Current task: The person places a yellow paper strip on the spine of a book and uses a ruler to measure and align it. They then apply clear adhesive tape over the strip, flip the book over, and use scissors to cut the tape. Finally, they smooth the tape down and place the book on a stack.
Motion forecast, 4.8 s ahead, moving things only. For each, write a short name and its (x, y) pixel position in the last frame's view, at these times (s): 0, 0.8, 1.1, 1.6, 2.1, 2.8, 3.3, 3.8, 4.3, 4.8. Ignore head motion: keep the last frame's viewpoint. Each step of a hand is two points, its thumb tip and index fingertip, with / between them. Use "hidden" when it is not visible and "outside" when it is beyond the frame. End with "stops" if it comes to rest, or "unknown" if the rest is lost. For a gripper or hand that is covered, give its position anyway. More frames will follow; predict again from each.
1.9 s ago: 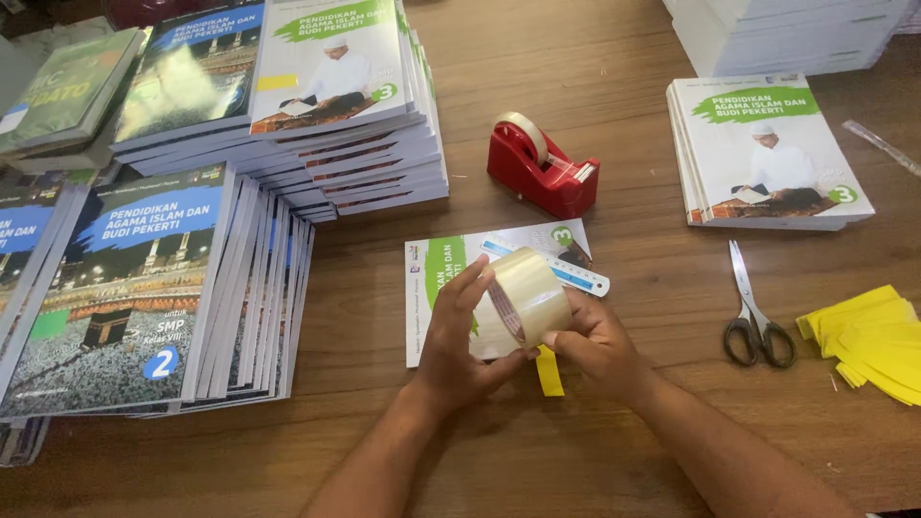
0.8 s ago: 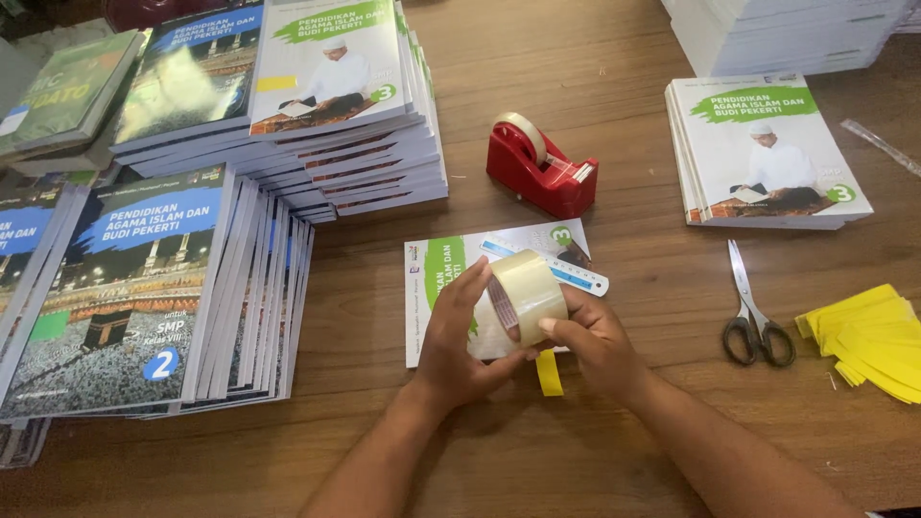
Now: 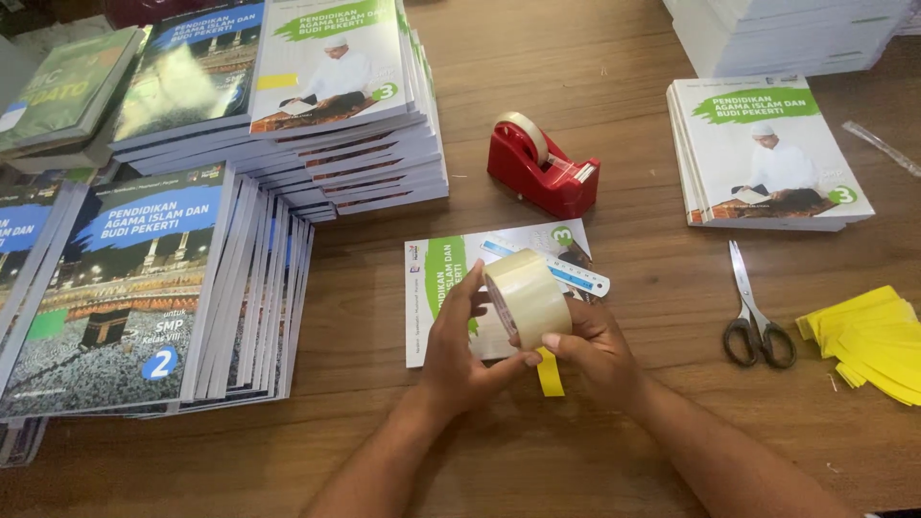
left hand: (541, 368)/(475, 264) (531, 343)/(495, 273) (535, 357)/(474, 263) (513, 346)/(477, 271) (525, 355)/(459, 261) (517, 338)/(499, 277) (531, 356)/(461, 258) (523, 338)/(494, 276) (538, 359)/(475, 263) (480, 304)/(491, 292)
right hand: (549, 336)/(531, 324) (553, 331)/(529, 305) (552, 337)/(528, 306) (528, 352)/(505, 325) (543, 337)/(517, 320) (551, 324)/(532, 311) (547, 345)/(536, 324) (550, 334)/(529, 314) (545, 344)/(528, 316) (533, 346)/(518, 322)

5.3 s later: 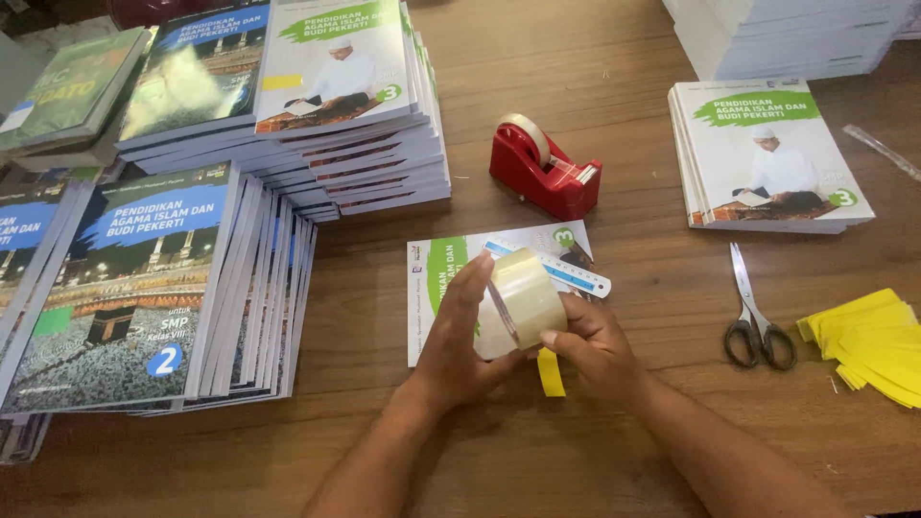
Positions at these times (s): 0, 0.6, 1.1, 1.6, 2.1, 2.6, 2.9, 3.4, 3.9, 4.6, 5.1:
clear packing tape roll: (525, 298) (518, 301) (528, 295) (524, 298) (524, 291) (528, 287) (532, 285) (533, 284) (531, 282) (538, 281) (539, 285)
left hand: (539, 351)/(489, 254) (499, 313)/(500, 277) (531, 346)/(498, 261) (533, 357)/(488, 261) (516, 327)/(493, 273) (492, 307)/(488, 274) (498, 308)/(496, 288) (519, 327)/(505, 287) (510, 316)/(512, 304) (498, 305)/(500, 306) (497, 305)/(501, 310)
right hand: (547, 334)/(529, 310) (538, 346)/(523, 328) (548, 332)/(527, 312) (551, 341)/(533, 315) (534, 329)/(521, 309) (523, 330)/(520, 315) (522, 327)/(525, 311) (537, 319)/(527, 303) (533, 313)/(525, 295) (525, 325)/(521, 318) (519, 329)/(518, 319)

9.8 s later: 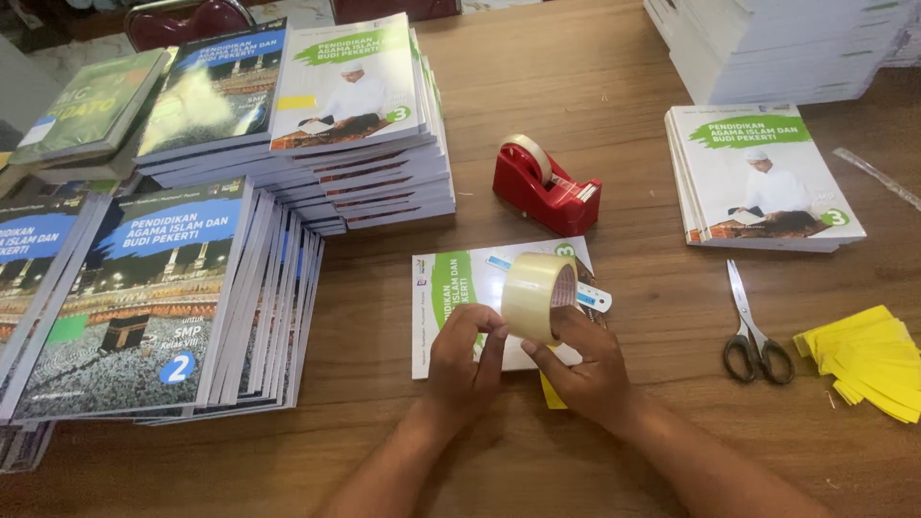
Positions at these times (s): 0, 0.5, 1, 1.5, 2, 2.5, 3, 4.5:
clear packing tape roll: (540, 296) (540, 293) (539, 295) (531, 296) (537, 296) (537, 296) (534, 299) (517, 317)
left hand: (499, 326)/(499, 328) (506, 328)/(498, 320) (510, 328)/(500, 328) (505, 327)/(502, 333) (515, 332)/(509, 310) (515, 327)/(513, 326) (511, 326)/(509, 329) (478, 300)/(476, 307)

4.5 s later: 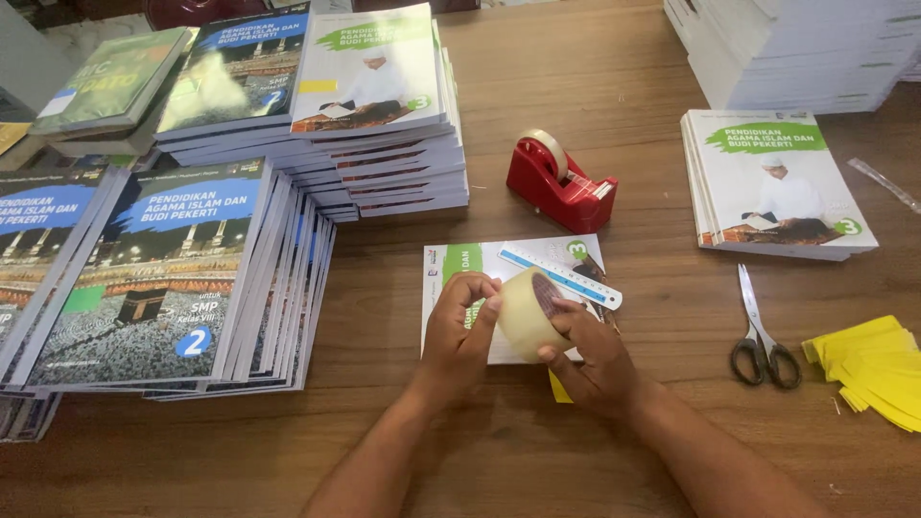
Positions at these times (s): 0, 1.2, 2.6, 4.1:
clear packing tape roll: (532, 314) (529, 318) (584, 481) (594, 451)
left hand: (496, 295)/(492, 302) (494, 306)/(492, 294) (571, 334)/(566, 338) (557, 326)/(542, 326)
right hand: (544, 352)/(547, 336) (531, 365)/(542, 348) outside/(583, 502) (595, 495)/(611, 496)

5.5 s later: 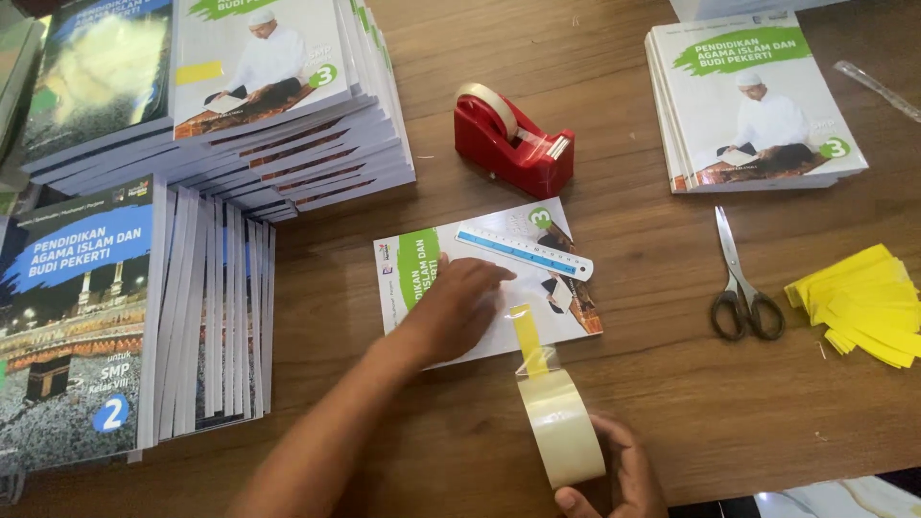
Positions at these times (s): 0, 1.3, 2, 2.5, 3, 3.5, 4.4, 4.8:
clear packing tape roll: (561, 427) (566, 437) (564, 435) (559, 436) (568, 433) (581, 446) (555, 387) (553, 385)
green and white textbook: (486, 281) (486, 281) (486, 281) (487, 287) (503, 308) (514, 403) (504, 377) (504, 377)
yellow paper strip: (528, 341) (528, 341) (528, 341) (528, 342) (543, 330) (552, 352) (516, 301) (516, 301)
left hand: (493, 301)/(512, 284) (502, 362)/(538, 316) (483, 361)/(543, 354) (492, 350)/(512, 318) (476, 337)/(499, 312) (503, 352)/(526, 315) (500, 376)/(526, 276) (506, 348)/(532, 292)
right hand: (562, 493)/(590, 416) (568, 498)/(576, 467) (566, 501)/(577, 465) (574, 486)/(563, 450) (581, 484)/(569, 461) (603, 504)/(596, 462) (560, 457)/(565, 395) (559, 457)/(565, 405)

